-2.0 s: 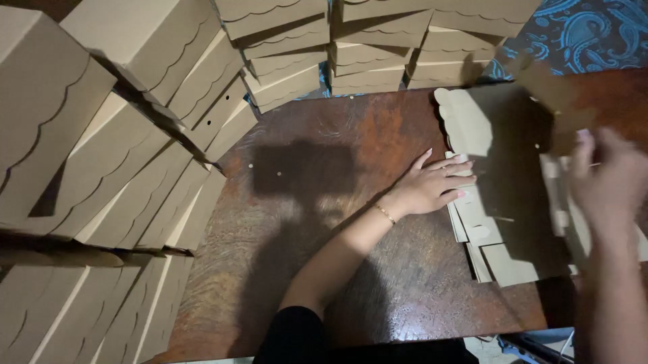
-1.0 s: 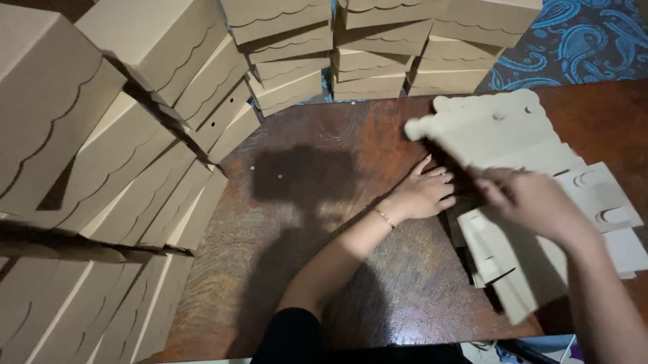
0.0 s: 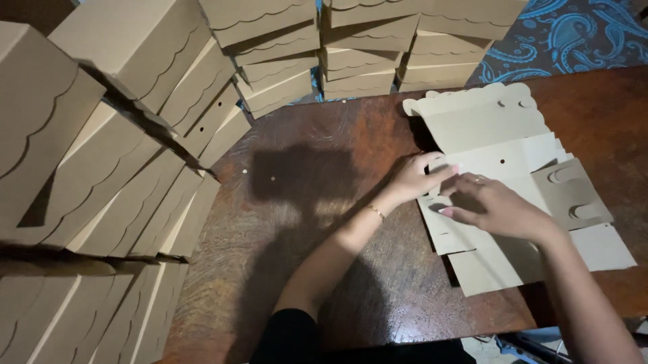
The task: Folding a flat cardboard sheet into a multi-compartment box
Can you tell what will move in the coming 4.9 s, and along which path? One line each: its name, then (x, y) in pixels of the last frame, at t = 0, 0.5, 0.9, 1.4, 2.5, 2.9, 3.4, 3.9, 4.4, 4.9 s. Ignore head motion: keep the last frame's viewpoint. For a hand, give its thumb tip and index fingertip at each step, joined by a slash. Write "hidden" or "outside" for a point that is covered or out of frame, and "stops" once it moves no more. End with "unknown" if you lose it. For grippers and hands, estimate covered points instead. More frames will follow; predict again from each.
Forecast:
flat die-cut cardboard box sheet with scalloped edge: (496, 192) (503, 192) (507, 190) (503, 190) (488, 184) (484, 185) (483, 186) (479, 189) (456, 193) (363, 211)
left hand: (452, 167)/(444, 165) (442, 168)/(446, 158) (442, 171)/(445, 162) (450, 181)/(451, 163) (443, 176)/(447, 164) (438, 168)/(444, 153) (435, 163)/(436, 150) (445, 175)/(444, 162) (412, 172)/(418, 157) (316, 199)/(324, 193)
right hand: (445, 211)/(442, 196) (574, 164)/(586, 176) (580, 161)/(590, 166) (578, 160)/(583, 167) (577, 161)/(573, 154) (567, 162)/(570, 158) (552, 175)/(552, 156) (554, 178)/(556, 167) (617, 173)/(615, 172) (590, 159)/(595, 156)

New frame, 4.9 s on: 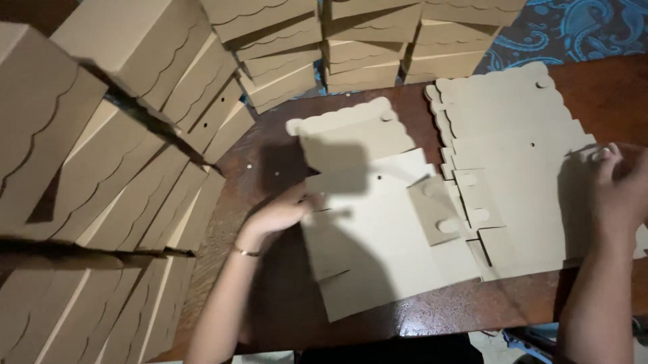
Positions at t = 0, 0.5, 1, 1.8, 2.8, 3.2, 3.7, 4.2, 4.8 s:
flat die-cut cardboard box sheet with scalloped edge: (370, 207) (355, 201) (360, 200) (360, 199) (361, 212) stops
left hand: (322, 196)/(330, 190) (338, 206)/(299, 157) (362, 233)/(346, 184) (374, 263)/(356, 204) (332, 205)/(329, 195) (331, 201)/(333, 194) (329, 201)/(333, 200) (336, 205)/(336, 207) (320, 213)/(334, 207)
right hand: (607, 152)/(613, 148) (409, 202)/(421, 174) (380, 240)/(378, 192) (380, 236)/(378, 193) (369, 242)/(364, 200) (357, 228)/(355, 199) (355, 225)/(350, 197) (356, 230)/(351, 201) (355, 234)/(357, 199)

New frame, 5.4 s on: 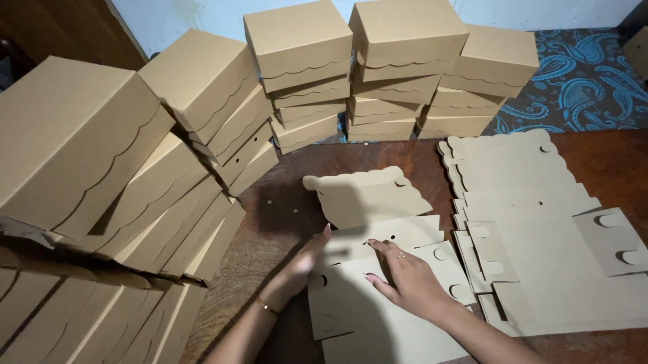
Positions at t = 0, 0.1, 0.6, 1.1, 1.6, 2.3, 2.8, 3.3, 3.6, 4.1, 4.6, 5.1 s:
flat die-cut cardboard box sheet with scalloped edge: (378, 261) (378, 261) (377, 262) (366, 274) (370, 273) (369, 269) (368, 269) (371, 270) (371, 267) (371, 256) (374, 249) (372, 246)
left hand: (329, 228)/(353, 239) (326, 228)/(345, 228) (321, 229)/(344, 236) (337, 266)/(345, 243) (320, 261)/(328, 242) (343, 263)/(349, 239) (342, 262)/(352, 247) (328, 261)/(342, 243) (324, 247)/(331, 230) (281, 210)/(281, 208) (330, 235)/(320, 209) (350, 266)/(341, 223)
right hand: (369, 278)/(373, 245) (369, 278)/(374, 244) (369, 277)/(379, 228) (360, 298)/(359, 246) (364, 288)/(364, 241) (365, 288)/(365, 240) (363, 288)/(364, 239) (365, 287)/(367, 237) (365, 287)/(368, 237) (370, 273)/(370, 232) (372, 265)/(371, 232) (368, 272)/(366, 248)

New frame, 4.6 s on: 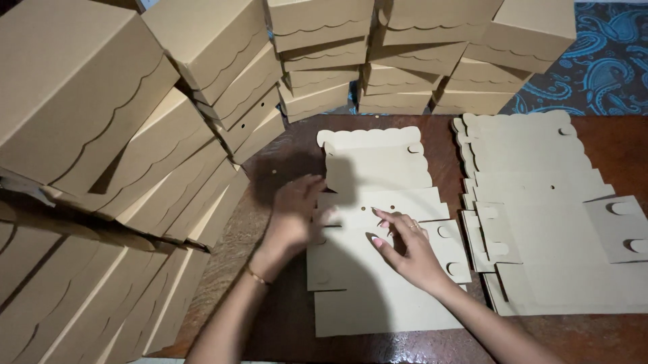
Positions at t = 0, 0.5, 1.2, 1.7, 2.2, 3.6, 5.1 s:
left hand: (334, 211)/(325, 184) (353, 243)/(346, 199) stops
right hand: (376, 243)/(377, 210) (372, 250)/(371, 226) (364, 260)/(363, 224) stops

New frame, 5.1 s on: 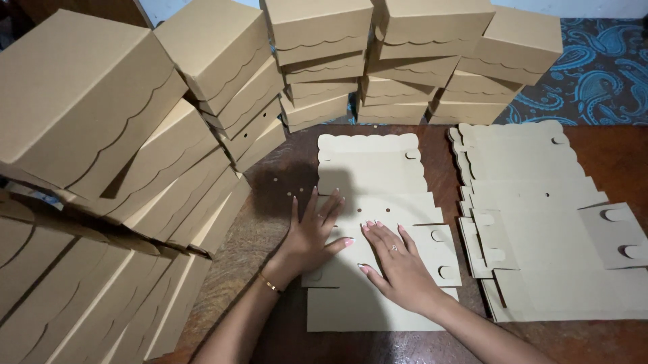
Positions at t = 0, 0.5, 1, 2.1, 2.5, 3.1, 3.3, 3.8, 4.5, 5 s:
left hand: (350, 245)/(342, 203) (350, 244)/(342, 203) (350, 244)/(341, 203) (348, 245)/(340, 216) (371, 278)/(376, 253) (373, 341)/(388, 264) (373, 340)/(389, 263) (373, 343)/(387, 261) (365, 317)/(383, 251) (380, 317)/(387, 252)
right hand: (362, 267)/(364, 229) (361, 267)/(363, 229) (362, 267)/(363, 230) (360, 267)/(363, 228) (382, 169)/(381, 159) (373, 153)/(386, 148) (366, 186)/(373, 157) (359, 186)/(367, 155) (396, 148)/(392, 137) (390, 231)/(383, 200)

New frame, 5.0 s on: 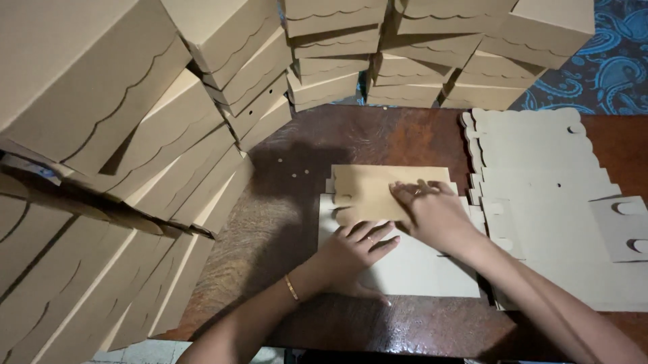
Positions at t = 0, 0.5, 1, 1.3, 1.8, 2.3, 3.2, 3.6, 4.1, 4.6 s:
flat die-cut cardboard box sheet with scalloped edge: (395, 217) (391, 212) (388, 199) (382, 215) (379, 218) (382, 196) (383, 191) stops
left hand: (387, 304)/(396, 239) (389, 308)/(397, 254) (389, 288)/(389, 267) (384, 273)/(387, 269) (342, 215)/(342, 179) (344, 230)/(348, 185) (317, 215)/(324, 184) (317, 196)/(323, 173) (324, 192)/(321, 175) (337, 196)/(316, 164)
right hand: (399, 218)/(393, 186) (409, 164)/(416, 136) (414, 283)/(416, 265) (419, 284)/(415, 268) (416, 291)/(405, 252) (463, 208)/(438, 199) (367, 248)/(371, 196) stops

